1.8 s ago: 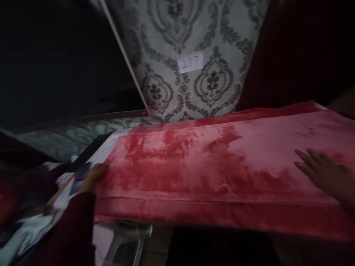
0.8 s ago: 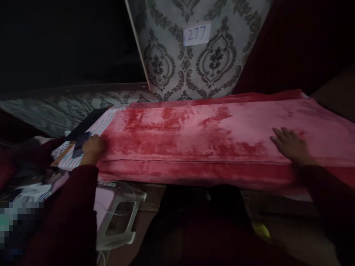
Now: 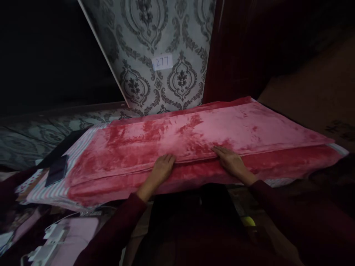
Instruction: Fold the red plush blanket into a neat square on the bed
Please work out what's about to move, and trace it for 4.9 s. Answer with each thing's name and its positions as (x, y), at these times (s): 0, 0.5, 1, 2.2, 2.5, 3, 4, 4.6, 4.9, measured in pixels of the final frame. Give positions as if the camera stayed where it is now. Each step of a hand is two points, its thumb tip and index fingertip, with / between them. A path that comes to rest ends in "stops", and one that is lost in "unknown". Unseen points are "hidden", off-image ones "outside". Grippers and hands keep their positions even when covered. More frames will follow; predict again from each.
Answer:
red plush blanket: (189, 135) (187, 139) (180, 140) (182, 130) (182, 130) (183, 130) (181, 133) (178, 135) (177, 135)
left hand: (169, 165)/(175, 160) (150, 141)/(145, 133) (143, 142)/(140, 136) (169, 137)/(169, 131) (169, 137)/(168, 131) (168, 139)/(166, 133) (171, 138)/(170, 132) stops
right hand: (220, 157)/(210, 151) (221, 143)/(220, 135) (219, 144)/(218, 137) (270, 131)/(272, 125) (262, 122)/(263, 117) (249, 119)/(250, 114) (227, 122)/(226, 117) (205, 132)/(205, 125) (206, 132)/(205, 126)

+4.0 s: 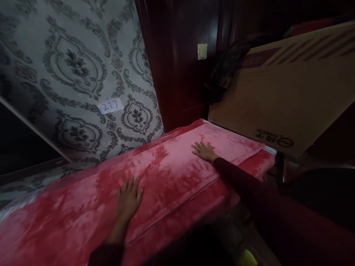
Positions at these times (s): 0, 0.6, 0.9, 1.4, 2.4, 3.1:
red plush blanket: (150, 177) (147, 181) (146, 183) (148, 187) (149, 191) (149, 187)
left hand: (138, 190)/(137, 180) (140, 190)/(138, 180) (141, 190)/(138, 180) (141, 191)/(139, 181) (115, 213)/(109, 200) (83, 225)/(79, 213)
right hand: (192, 151)/(190, 146) (175, 169)/(174, 160) (176, 169)/(174, 161) (158, 185)/(156, 173) (160, 186)/(159, 175) (144, 205)/(144, 190)

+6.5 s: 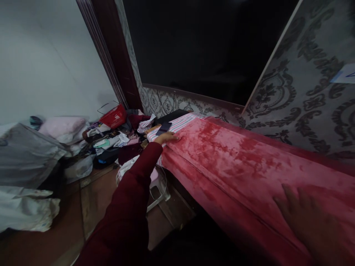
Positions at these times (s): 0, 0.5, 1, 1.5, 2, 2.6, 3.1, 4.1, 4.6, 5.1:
red plush blanket: hidden (270, 177) (269, 173) (228, 155) (211, 155) (212, 154) (212, 156) (305, 195) (326, 204) (346, 209)

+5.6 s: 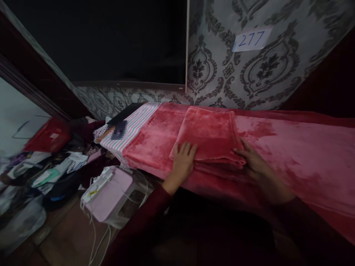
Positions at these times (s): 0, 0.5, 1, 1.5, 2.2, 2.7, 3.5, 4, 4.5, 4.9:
red plush blanket: (252, 142) (259, 146) (255, 142) (240, 145) (225, 140) (222, 138) (232, 145) (235, 144) (241, 146) (241, 145)
left hand: (190, 160)/(196, 146) (170, 159)/(176, 144) (170, 161)/(175, 146) (171, 160)/(169, 148) (170, 161)/(173, 149) (151, 152)/(155, 143) (186, 116)/(184, 110) (187, 117)/(184, 111) (187, 116)/(185, 110) (198, 151)/(200, 138)
right hand: (230, 152)/(231, 137) (229, 149)/(239, 136) unknown

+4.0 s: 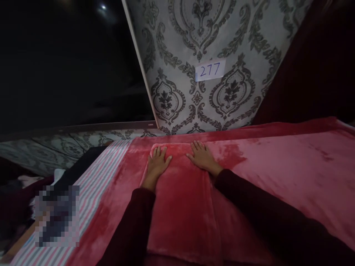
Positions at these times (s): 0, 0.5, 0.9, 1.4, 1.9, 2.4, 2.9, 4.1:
red plush blanket: (239, 181) (249, 185) (254, 192) (265, 194) (262, 189) (242, 179) (239, 181) (242, 174)
left hand: (170, 156)/(165, 148) (170, 155)/(166, 147) (203, 222)/(198, 193) (205, 243)/(207, 214) (213, 253)/(216, 222) (166, 155)/(164, 147) (166, 154)/(159, 147) (215, 162)/(211, 150)
right hand: (186, 154)/(190, 144) (188, 181)/(192, 164) (209, 185)/(204, 168) (208, 180)/(201, 165) (205, 179)/(198, 166) (183, 158)/(186, 145) (185, 160)/(190, 148) outside

